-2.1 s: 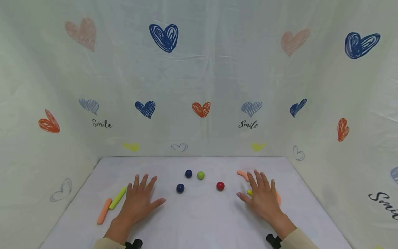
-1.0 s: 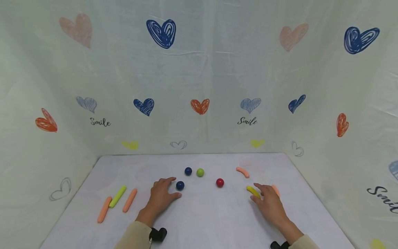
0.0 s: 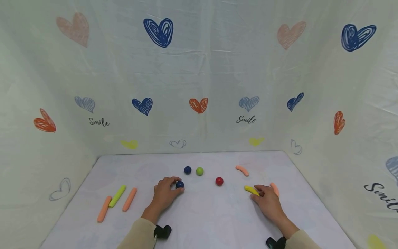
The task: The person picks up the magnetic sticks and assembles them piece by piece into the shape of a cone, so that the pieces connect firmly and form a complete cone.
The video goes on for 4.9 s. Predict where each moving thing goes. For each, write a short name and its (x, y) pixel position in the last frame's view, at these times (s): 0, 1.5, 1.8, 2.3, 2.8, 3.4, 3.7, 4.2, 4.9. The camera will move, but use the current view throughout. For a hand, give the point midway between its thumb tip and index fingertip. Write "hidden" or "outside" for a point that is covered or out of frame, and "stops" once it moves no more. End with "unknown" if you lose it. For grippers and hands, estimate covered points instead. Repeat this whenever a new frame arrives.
dark blue magnetic ball: (180, 185) (183, 196) (184, 197) (186, 197) (185, 197) (185, 197) (187, 197) (190, 196) (194, 199)
yellow curved magnetic stick: (252, 190) (233, 188) (223, 189) (205, 191) (199, 194) (196, 196) (196, 206) (188, 210) (183, 204)
left hand: (179, 187) (184, 198) (185, 198) (185, 199) (185, 199) (186, 199) (186, 197) (187, 204) (184, 208)
right hand: (253, 194) (233, 192) (222, 192) (202, 194) (197, 198) (195, 200) (192, 204) (192, 209) (194, 209)

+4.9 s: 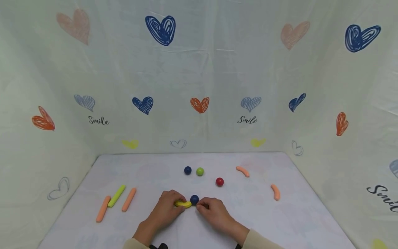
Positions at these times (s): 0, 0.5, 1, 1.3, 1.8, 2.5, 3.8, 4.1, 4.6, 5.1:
peach curved magnetic stick: (276, 192) (276, 192) (276, 192) (274, 191) (270, 189) (271, 190) (254, 188) (236, 187) (208, 195) (204, 196)
right hand: (194, 210) (202, 209) (236, 191) (271, 183) (270, 190) (267, 192) (251, 189) (232, 189) (203, 197) (200, 198)

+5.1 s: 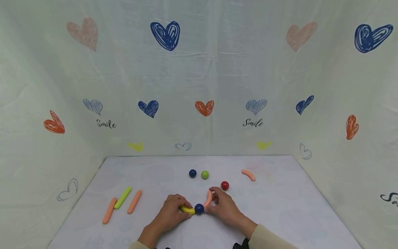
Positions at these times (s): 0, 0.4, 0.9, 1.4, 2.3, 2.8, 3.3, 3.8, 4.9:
dark blue magnetic ball: (199, 209) (199, 210) (200, 211) (200, 211) (208, 208) stops
yellow curved magnetic stick: (188, 210) (188, 211) (189, 212) (189, 213) (201, 221) (203, 222) (205, 222) (203, 224) (203, 225)
left hand: (189, 216) (190, 216) (191, 218) (190, 218) (201, 227) (200, 230) (200, 226) (187, 181) (189, 181)
right hand: (204, 202) (203, 202) (203, 202) (204, 204) (204, 210) stops

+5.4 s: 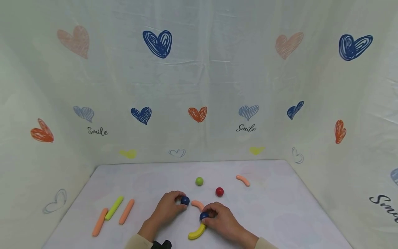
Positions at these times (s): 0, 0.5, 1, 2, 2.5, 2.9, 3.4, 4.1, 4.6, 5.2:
right hand: (200, 220) (200, 220) (200, 220) (204, 220) (202, 212) (202, 208) (201, 209) (201, 220) stops

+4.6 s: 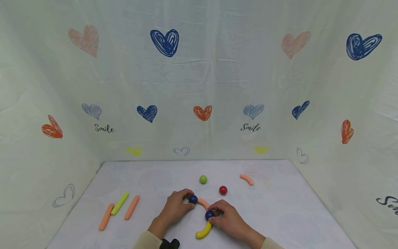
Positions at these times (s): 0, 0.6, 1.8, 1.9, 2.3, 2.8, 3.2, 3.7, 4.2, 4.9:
dark blue magnetic ball: (210, 215) (210, 216) (204, 221) (202, 222) (197, 224) (197, 223) (191, 224) (189, 224) stops
yellow curved magnetic stick: (205, 232) (205, 232) (191, 227) (189, 226) (187, 221) (184, 214) (181, 208) (181, 208) (181, 207) (181, 205)
peach curved magnetic stick: (205, 203) (205, 203) (209, 207) (211, 208) (207, 222) (210, 220) (204, 225) (203, 227) (202, 227) (198, 228)
dark blue magnetic ball: (193, 200) (193, 200) (206, 199) (207, 200) (212, 205) (212, 205) (211, 212) (211, 214) (211, 214) (209, 218)
left hand: (192, 203) (190, 203) (187, 231) (185, 229) (182, 221) (202, 228) (194, 228) (191, 229) stops
right hand: (206, 218) (205, 219) (203, 226) (202, 227) (200, 230) (211, 207) (210, 215) (208, 218) (208, 219) (207, 223)

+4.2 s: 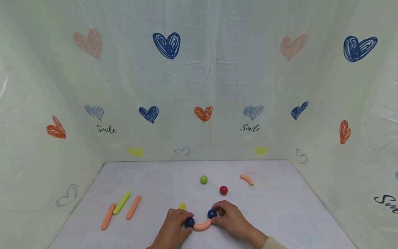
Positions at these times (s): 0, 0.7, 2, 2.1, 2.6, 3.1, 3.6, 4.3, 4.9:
dark blue magnetic ball: (212, 214) (210, 218) (206, 221) stops
peach curved magnetic stick: (248, 179) (248, 179) (247, 178) (245, 180) (244, 181) (244, 180) (244, 180) (247, 180) (233, 194)
left hand: (192, 227) (191, 227) (197, 233) stops
right hand: (209, 218) (208, 222) (248, 181) (247, 185) (243, 181) (241, 183) (242, 182) (244, 182) (229, 196)

